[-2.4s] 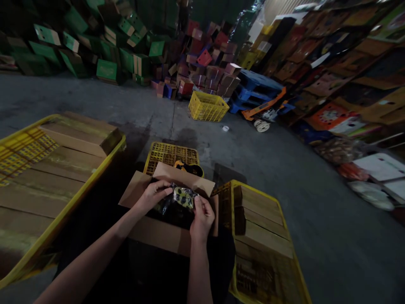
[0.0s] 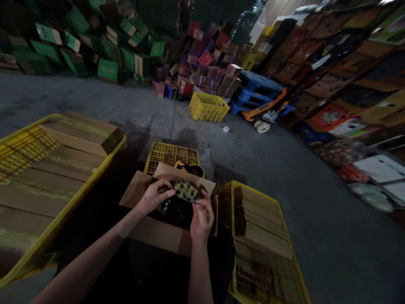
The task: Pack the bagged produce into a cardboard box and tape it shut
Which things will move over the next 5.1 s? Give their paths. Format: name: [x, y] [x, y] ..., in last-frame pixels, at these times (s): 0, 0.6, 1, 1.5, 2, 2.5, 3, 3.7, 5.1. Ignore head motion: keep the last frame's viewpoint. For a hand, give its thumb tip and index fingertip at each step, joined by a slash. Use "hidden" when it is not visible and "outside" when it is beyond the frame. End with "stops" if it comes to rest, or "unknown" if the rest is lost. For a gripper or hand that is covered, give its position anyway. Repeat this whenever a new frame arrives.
clear bag of green, dark-spotted produce: [187, 191] [185, 191] [185, 193] [184, 196] [183, 197] [179, 192] [177, 188] [176, 191] [181, 191]
left hand: [175, 191]/[171, 189] [175, 195]/[176, 179] [176, 197]/[177, 185] [174, 191]/[176, 188] [173, 190]/[174, 189] [177, 199]/[176, 185] [174, 194]/[171, 177] [177, 197]/[175, 185] [174, 193]/[175, 184]
right hand: [198, 203]/[196, 204] [196, 200]/[200, 194] [197, 200]/[198, 191] [200, 198]/[196, 194] [199, 198]/[197, 197] [196, 197]/[194, 196] [193, 197]/[192, 196] [186, 198]/[187, 191] [191, 204]/[198, 188]

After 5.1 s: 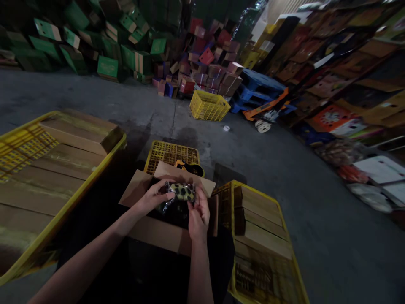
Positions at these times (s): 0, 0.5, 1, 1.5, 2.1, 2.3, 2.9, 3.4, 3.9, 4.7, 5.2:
clear bag of green, dark-spotted produce: [181, 191] [183, 190] [195, 196] [191, 210] hidden hidden hidden hidden hidden hidden hidden
left hand: [175, 193]/[175, 183] [174, 196]/[175, 182] [174, 191]/[177, 180] [170, 185]/[171, 179] [161, 184]/[168, 180] [163, 187]/[171, 183] [161, 184]/[166, 179] [155, 176]/[160, 170] [153, 174]/[158, 168] [149, 172]/[154, 166] [150, 173]/[155, 166]
right hand: [191, 204]/[198, 188] [191, 199]/[193, 188] [199, 199]/[203, 190] [191, 208]/[190, 200] [188, 204]/[188, 204] [171, 213]/[176, 197] [190, 209]/[190, 208] [182, 203]/[175, 197] [165, 198]/[165, 193] [171, 199]/[173, 198] [163, 194]/[164, 189]

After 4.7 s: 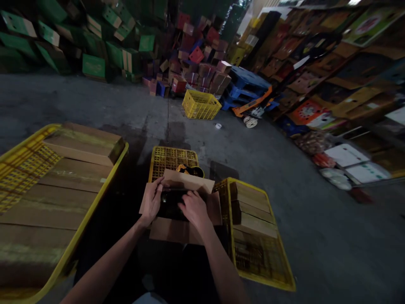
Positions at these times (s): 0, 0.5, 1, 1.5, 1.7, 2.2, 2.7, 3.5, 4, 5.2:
left hand: [162, 183]/[163, 176] [162, 184]/[164, 176] [161, 184]/[163, 177] [163, 184]/[165, 177] [169, 189]/[174, 185] [176, 215]/[170, 216] [177, 213]/[172, 214] [175, 213]/[173, 213] [173, 207]/[175, 201] [170, 211]/[178, 212]
right hand: [180, 203]/[181, 201] [172, 199]/[171, 194] [170, 207]/[168, 198] [180, 206]/[172, 201] [180, 207]/[173, 203] [184, 207]/[182, 193] [187, 212]/[186, 206] [175, 204]/[173, 207] [196, 209]/[194, 199] [195, 216]/[193, 211]

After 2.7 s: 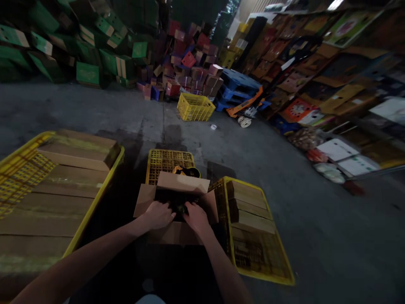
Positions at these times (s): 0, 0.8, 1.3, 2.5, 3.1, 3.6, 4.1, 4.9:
left hand: [174, 213]/[170, 214] [172, 214]/[170, 214] [170, 208]/[172, 202] [167, 211]/[175, 212] [175, 216]/[176, 218] [179, 216]/[184, 207] [179, 216]/[184, 204] [178, 212]/[182, 203]
right hand: [184, 212]/[183, 206] [172, 205]/[170, 208] [193, 208]/[191, 199] [192, 216]/[190, 210] [195, 216]/[192, 214] [189, 209]/[190, 203] unknown

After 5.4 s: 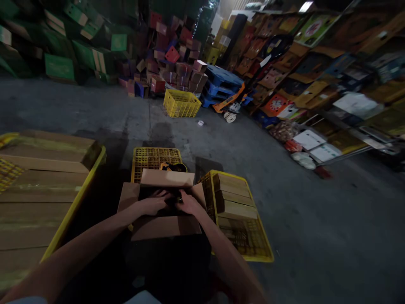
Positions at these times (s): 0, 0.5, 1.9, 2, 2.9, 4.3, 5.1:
left hand: [163, 210]/[169, 212] [161, 208]/[163, 207] [143, 197]/[150, 196] [143, 197]/[150, 196] [151, 204]/[154, 203] [158, 214]/[162, 213] [160, 216]/[168, 203]
right hand: [177, 205]/[179, 192] [175, 204]/[176, 200] unknown

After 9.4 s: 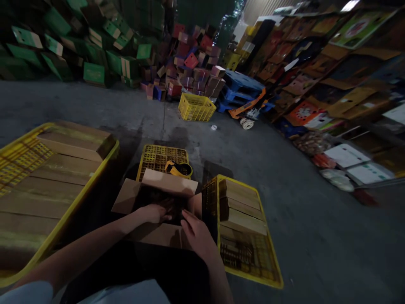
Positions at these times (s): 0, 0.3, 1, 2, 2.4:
open brown cardboard box: [162, 209] [162, 209] [162, 208] [166, 201] [168, 200]
left hand: [168, 216]/[174, 208] [168, 217]/[172, 211] [158, 203]/[166, 196] [140, 209]/[141, 193] [143, 209]/[143, 193]
right hand: [182, 220]/[178, 211] [201, 225]/[196, 220] [186, 229]/[194, 213] [190, 215]/[191, 201] [192, 216]/[190, 202]

